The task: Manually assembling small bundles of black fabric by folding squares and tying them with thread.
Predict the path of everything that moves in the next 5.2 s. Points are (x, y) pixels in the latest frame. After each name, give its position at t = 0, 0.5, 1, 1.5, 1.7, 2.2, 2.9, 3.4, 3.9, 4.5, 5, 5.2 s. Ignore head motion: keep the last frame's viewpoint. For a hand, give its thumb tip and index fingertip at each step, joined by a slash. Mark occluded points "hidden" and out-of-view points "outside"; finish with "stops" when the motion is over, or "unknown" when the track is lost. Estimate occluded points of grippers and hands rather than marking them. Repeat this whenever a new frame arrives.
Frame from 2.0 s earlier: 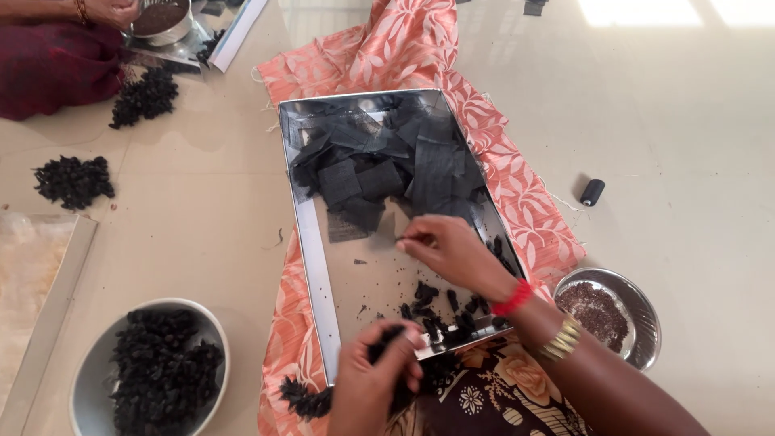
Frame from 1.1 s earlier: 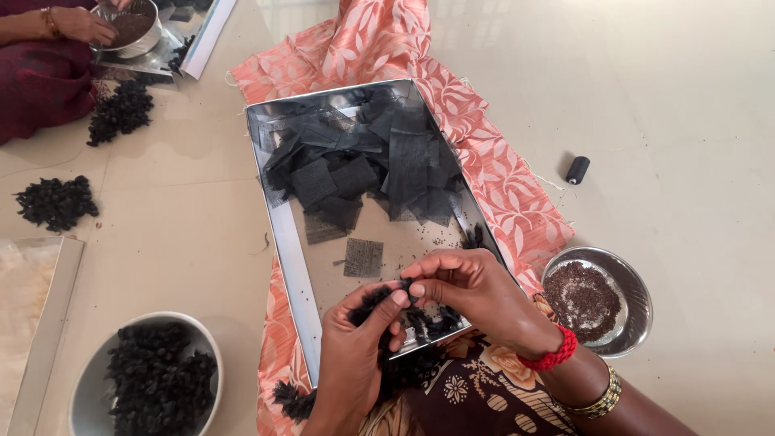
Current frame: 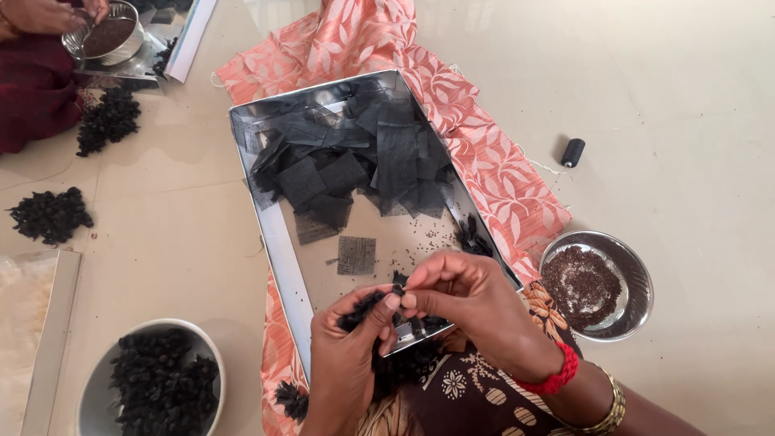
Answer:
black fabric garland: (362, 316) (358, 318) (357, 318) (356, 311) (362, 314) (377, 314) (369, 318) (353, 333) (391, 333) (381, 327) (368, 322) (353, 326)
left hand: (392, 301)/(396, 291) (389, 301)/(391, 288) (387, 299)/(387, 285) (383, 305)/(382, 299) (395, 310)/(394, 305) (398, 310)/(401, 301) (393, 313)/(398, 303) (372, 326)/(375, 322) (415, 331)/(419, 329) (406, 317)/(413, 310) (390, 312)/(400, 304) (373, 314)/(377, 307)
right hand: (413, 301)/(405, 292) (407, 300)/(400, 289) (414, 319)/(397, 292) (405, 321)/(387, 304) (421, 300)/(412, 311) (422, 323)/(410, 319) (417, 330)/(410, 330) (421, 306)/(416, 318) (433, 297)/(429, 311) (457, 267)/(444, 239) (440, 341)/(398, 325) (523, 261)/(506, 271)

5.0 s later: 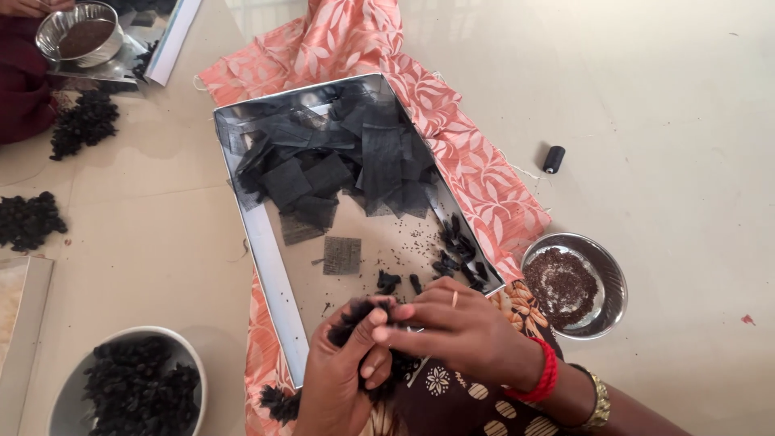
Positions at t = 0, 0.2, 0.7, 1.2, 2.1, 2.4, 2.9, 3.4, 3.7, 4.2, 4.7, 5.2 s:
black fabric garland: (352, 325) (337, 329) (356, 334) (320, 324) (345, 327) (353, 329) (328, 330) (341, 360) (384, 385) (375, 386) (316, 347) (338, 334)
left hand: (375, 314)/(384, 307) (357, 316)/(361, 309) (387, 322)/(396, 316) (346, 310)/(345, 306) (375, 316)/(376, 311) (385, 318)/(385, 311) (352, 316)/(359, 313) (383, 350)/(376, 346) (442, 412)/(433, 398) (442, 415)/(438, 401) (338, 323)/(347, 316) (368, 315)/(374, 307)
right hand: (423, 343)/(382, 326) (503, 263)/(488, 273) (415, 354)/(381, 284) (540, 276)/(517, 264) (476, 311)/(459, 276) (415, 322)/(369, 285) (519, 279)/(476, 282) (629, 308)/(615, 318) (543, 255)/(516, 230) (342, 325)/(345, 310) (378, 311)/(368, 307) (389, 313)/(377, 306)

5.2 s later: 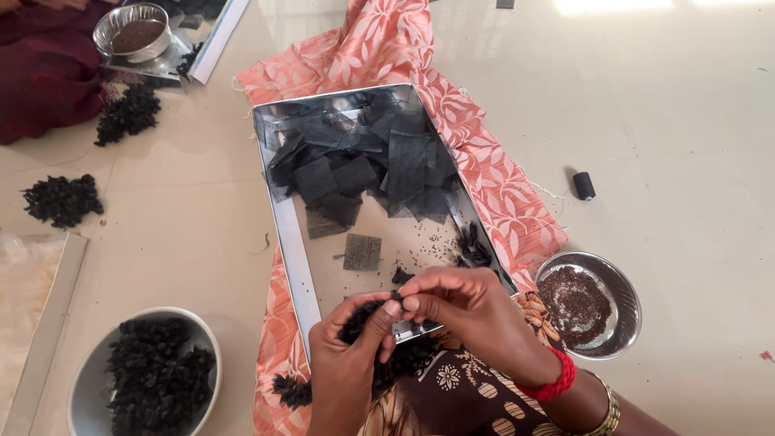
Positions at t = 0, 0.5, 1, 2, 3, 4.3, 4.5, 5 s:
black fabric garland: (361, 322) (366, 321) (363, 318) (363, 315) (378, 324) (384, 315) (369, 310) (362, 319)
left hand: (391, 305)/(396, 299) (396, 305)/(403, 296) (392, 303)/(396, 298) (393, 308)/(392, 301) (409, 314)/(412, 313) (411, 309)/(411, 302) (387, 293)/(393, 292) (385, 307)/(386, 302)
right hand: (411, 305)/(400, 297) (427, 297)/(417, 291) (415, 309)/(405, 297) (423, 311)/(409, 284) (446, 275)/(435, 281) (432, 307)/(412, 279) (437, 315)/(409, 285) (552, 266)/(534, 282)

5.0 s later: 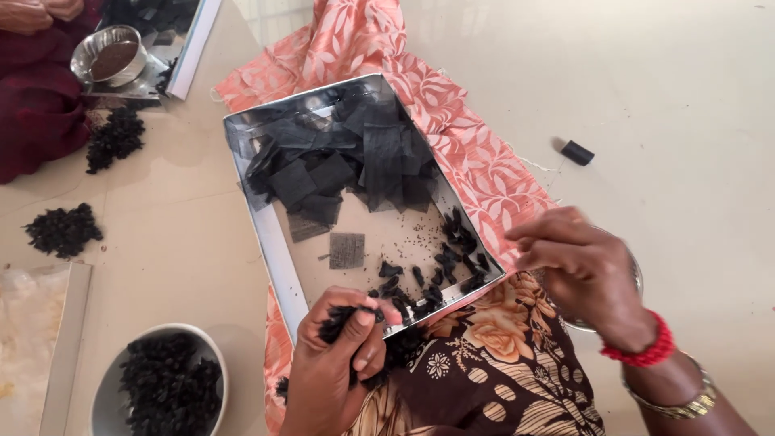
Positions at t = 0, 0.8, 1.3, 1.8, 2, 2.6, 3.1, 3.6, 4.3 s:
black fabric garland: (343, 325) (341, 320) (345, 329) (375, 341) (360, 332) (343, 339) (371, 350) (385, 342) (345, 347)
left hand: (366, 310)/(366, 306) (370, 305)/(371, 301) (375, 320)/(375, 312) (404, 334)/(400, 327) (386, 323)/(393, 327) (369, 331)/(376, 328) (402, 341)/(402, 334) (416, 339)/(417, 323) (380, 348)/(373, 343)
right hand: (537, 251)/(519, 269) (486, 268)/(474, 261) (409, 352)/(403, 354) (422, 333)/(390, 304) (436, 333)/(385, 300) (566, 287)/(538, 287) (441, 368)/(414, 348) (429, 347)/(401, 310) (579, 302)/(561, 304)

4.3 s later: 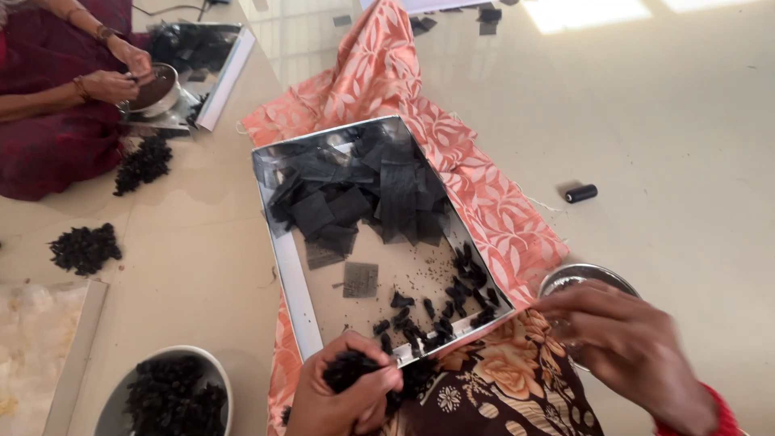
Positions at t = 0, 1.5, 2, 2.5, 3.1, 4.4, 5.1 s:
black fabric garland: (354, 371) (368, 343) (372, 346) (369, 344) (371, 347) (363, 343) (377, 342)
left hand: (388, 373)/(381, 368) (385, 323)/(394, 321) (393, 324)/(401, 318) (392, 323)/(397, 316) (396, 329)/(402, 322) (386, 329)/(383, 324) (396, 329)/(400, 325)
right hand: (582, 334)/(565, 335) (414, 316)/(408, 309) (415, 307)/(410, 300) (410, 322)/(398, 316) (416, 322)/(410, 316) (409, 341)/(398, 335) (431, 303)/(423, 300)

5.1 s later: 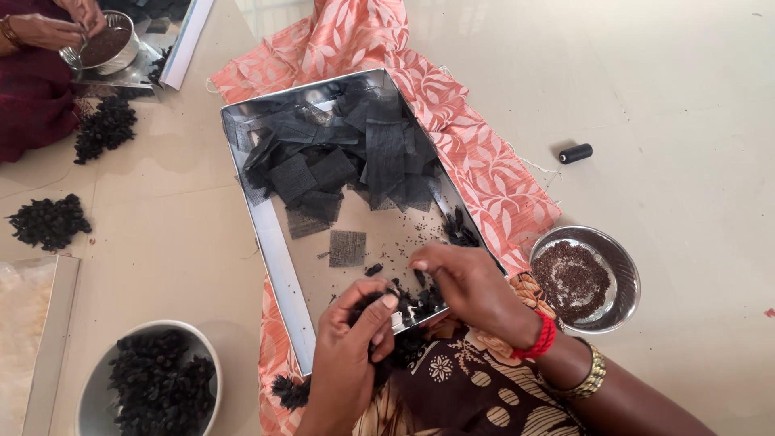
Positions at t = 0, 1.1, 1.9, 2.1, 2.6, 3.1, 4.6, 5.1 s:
black fabric garland: (368, 312) (377, 317) (353, 316) (371, 329) (359, 322) (334, 316) (379, 353) (394, 370)
left hand: (388, 299)/(391, 295) (395, 305)/(398, 301) (373, 300)/(382, 302) (398, 316)/(406, 314) (385, 308)/(386, 304) (357, 298)/(358, 296) (414, 352)/(413, 354) (436, 369)/(437, 371)
right hand: (424, 271)/(415, 269) (435, 276)/(419, 270) (549, 254)/(524, 258) (511, 273)/(471, 250) (491, 314)/(474, 300) (408, 337)/(395, 328) (543, 273)/(527, 268) (372, 281)/(366, 272)

